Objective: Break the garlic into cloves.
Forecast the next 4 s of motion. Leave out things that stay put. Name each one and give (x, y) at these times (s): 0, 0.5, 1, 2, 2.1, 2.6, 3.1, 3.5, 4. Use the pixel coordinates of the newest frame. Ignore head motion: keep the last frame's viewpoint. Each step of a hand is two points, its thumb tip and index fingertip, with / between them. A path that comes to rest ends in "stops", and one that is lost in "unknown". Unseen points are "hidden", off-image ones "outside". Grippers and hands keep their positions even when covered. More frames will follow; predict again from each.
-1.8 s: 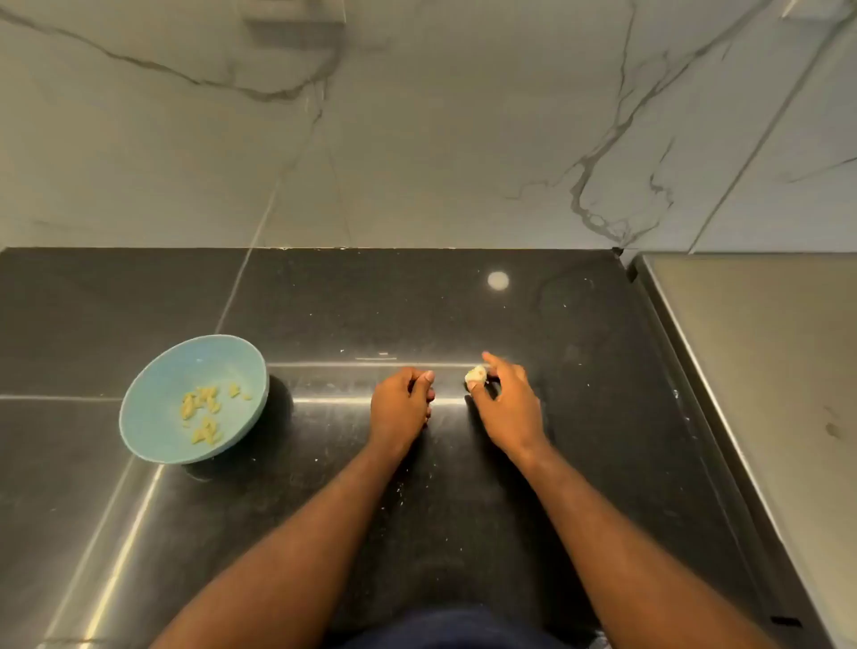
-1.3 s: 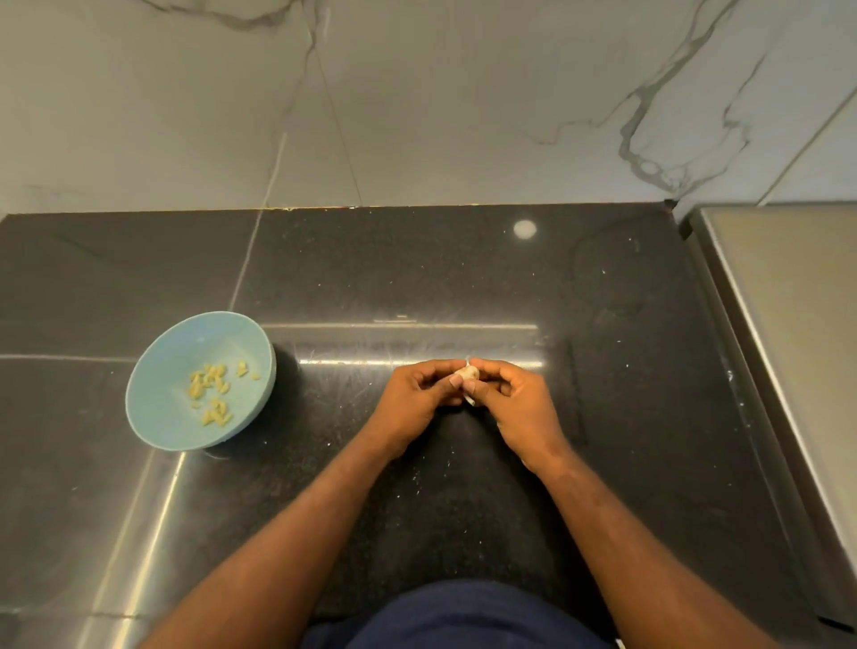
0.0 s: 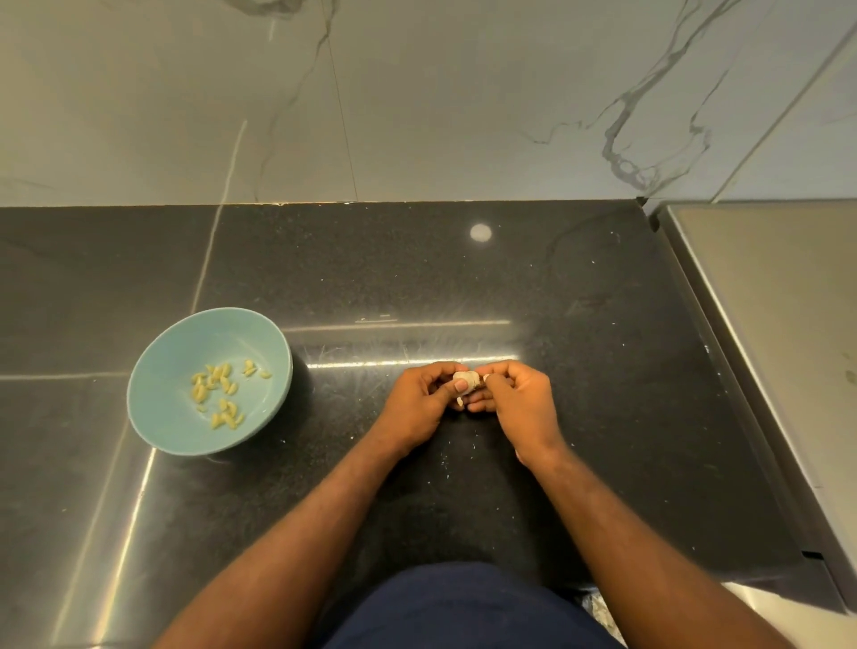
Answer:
left hand: (463, 381)/(470, 372) (456, 378)/(457, 367) (448, 378)/(453, 370) (462, 383)/(455, 363) (463, 383)/(456, 364) (464, 379)/(467, 364) (460, 378)/(459, 365) stops
right hand: (488, 376)/(475, 375) (503, 384)/(494, 362) (521, 355)/(512, 364) (469, 374)/(461, 373) (468, 375)/(460, 372) (477, 370)/(465, 372) (479, 379)/(468, 367) (483, 374)/(478, 378) (482, 370)/(482, 372)

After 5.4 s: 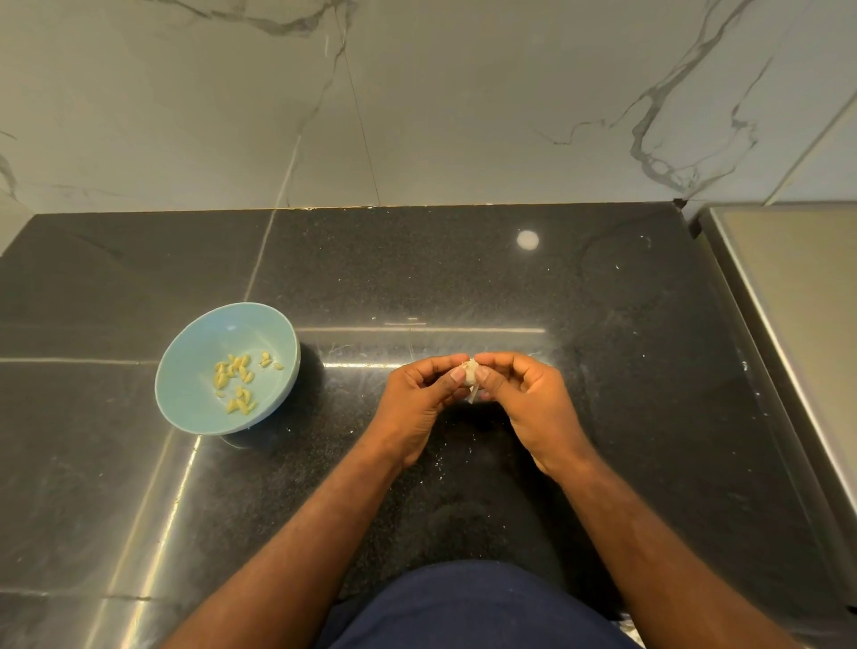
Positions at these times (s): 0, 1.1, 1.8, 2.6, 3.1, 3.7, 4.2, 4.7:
left hand: (464, 375)/(469, 361) (464, 391)/(471, 375) stops
right hand: (478, 376)/(475, 359) (466, 382)/(468, 385) (479, 382)/(469, 377) (472, 385)/(462, 377) (481, 382)/(477, 384) (463, 379)/(465, 375) stops

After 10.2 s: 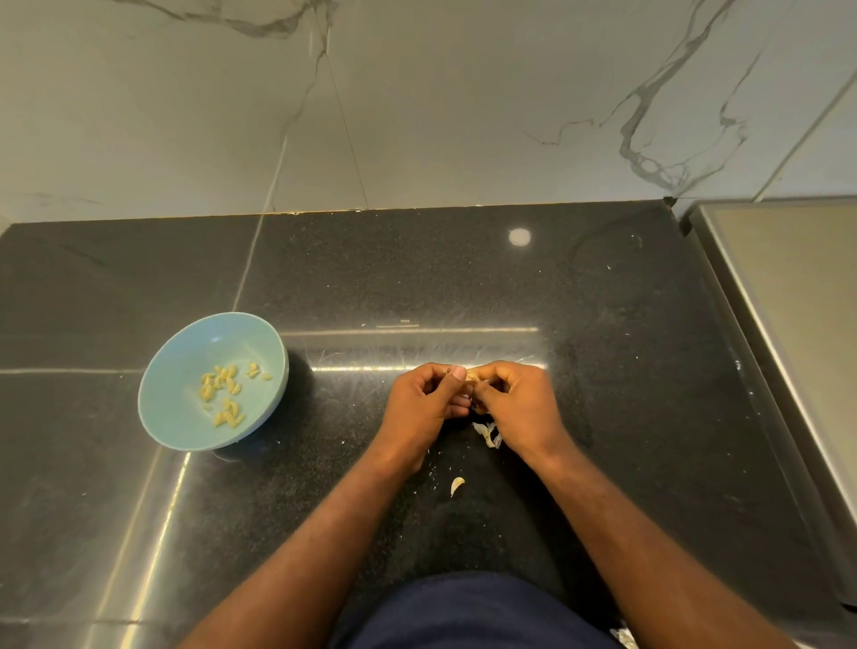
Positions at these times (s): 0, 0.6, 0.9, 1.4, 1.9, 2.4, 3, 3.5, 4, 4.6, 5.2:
left hand: (460, 372)/(466, 379) (470, 388)/(468, 375) (469, 384)/(473, 386) (455, 380)/(466, 383) (460, 388)/(457, 374) (432, 385)/(420, 361) (477, 393)/(480, 374) (467, 398)/(472, 386) (465, 395)/(477, 394) (445, 388)/(448, 389) (456, 469)/(454, 435)
right hand: (471, 380)/(463, 379) (476, 382)/(469, 376) (477, 384)/(468, 380) (475, 389)/(467, 383) (489, 386)/(480, 364) (514, 382)/(505, 365) (477, 379)/(464, 389) (472, 396)/(472, 406) (475, 401)/(480, 413) (479, 406)/(475, 360) (459, 472)/(456, 432)

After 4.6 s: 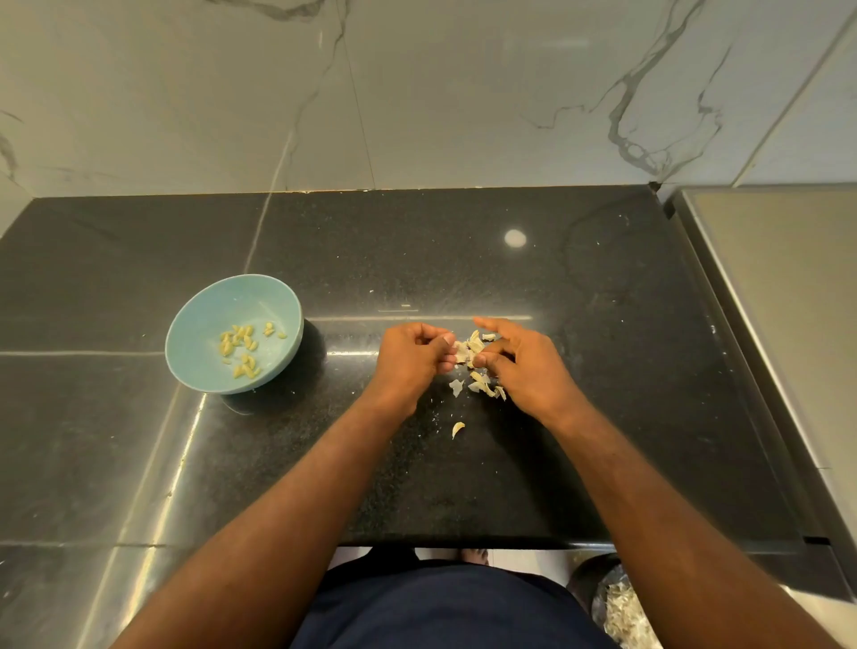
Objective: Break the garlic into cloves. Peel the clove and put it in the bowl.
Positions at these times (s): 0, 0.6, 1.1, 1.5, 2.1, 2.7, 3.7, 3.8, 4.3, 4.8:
curved unpeeled garlic clove: (458, 428) (462, 419) (452, 381) stops
left hand: (448, 340)/(451, 340) (457, 415)/(455, 387) (432, 370)/(440, 362) (433, 368)/(440, 359) (441, 360)/(450, 366) (428, 364)/(429, 366) (423, 370)/(426, 374) (427, 380)/(428, 384) (425, 396)/(427, 395) (404, 371)/(403, 394)
right hand: (479, 356)/(475, 316) (460, 416)/(458, 383) (481, 343)/(475, 335) (490, 338)/(487, 338) (445, 365)/(443, 374) (469, 336)/(467, 327) (472, 326)/(470, 335) (472, 320)/(473, 328) (451, 396)/(442, 395) (468, 376)/(454, 361)

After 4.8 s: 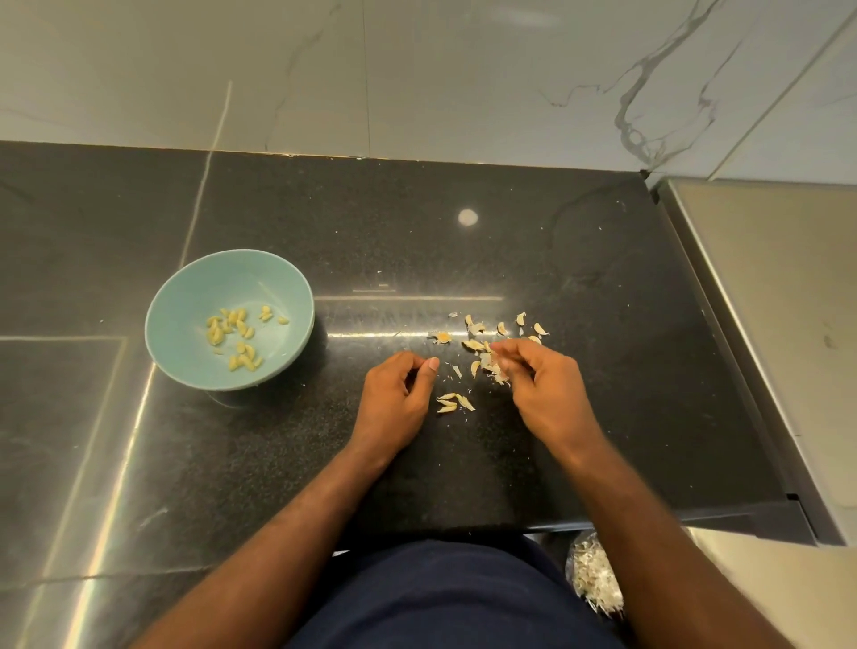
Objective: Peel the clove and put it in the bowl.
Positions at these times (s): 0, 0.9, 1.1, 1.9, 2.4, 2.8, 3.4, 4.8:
thin garlic clove: hidden hidden hidden (451, 374) (478, 412) hidden hidden hidden
left hand: (434, 359)/(432, 383) (438, 374)/(442, 364) (436, 371)/(441, 363) (437, 377)/(439, 388) (430, 368)/(433, 367) (429, 365)/(432, 366) (429, 364)/(433, 367) (483, 334)/(488, 338)
right hand: (501, 363)/(486, 348) (476, 384)/(472, 382) (483, 376)/(472, 362) (458, 375)/(448, 373) (483, 412)/(472, 404) (477, 392)/(482, 404) (474, 394)/(475, 404) (493, 334)/(493, 325)

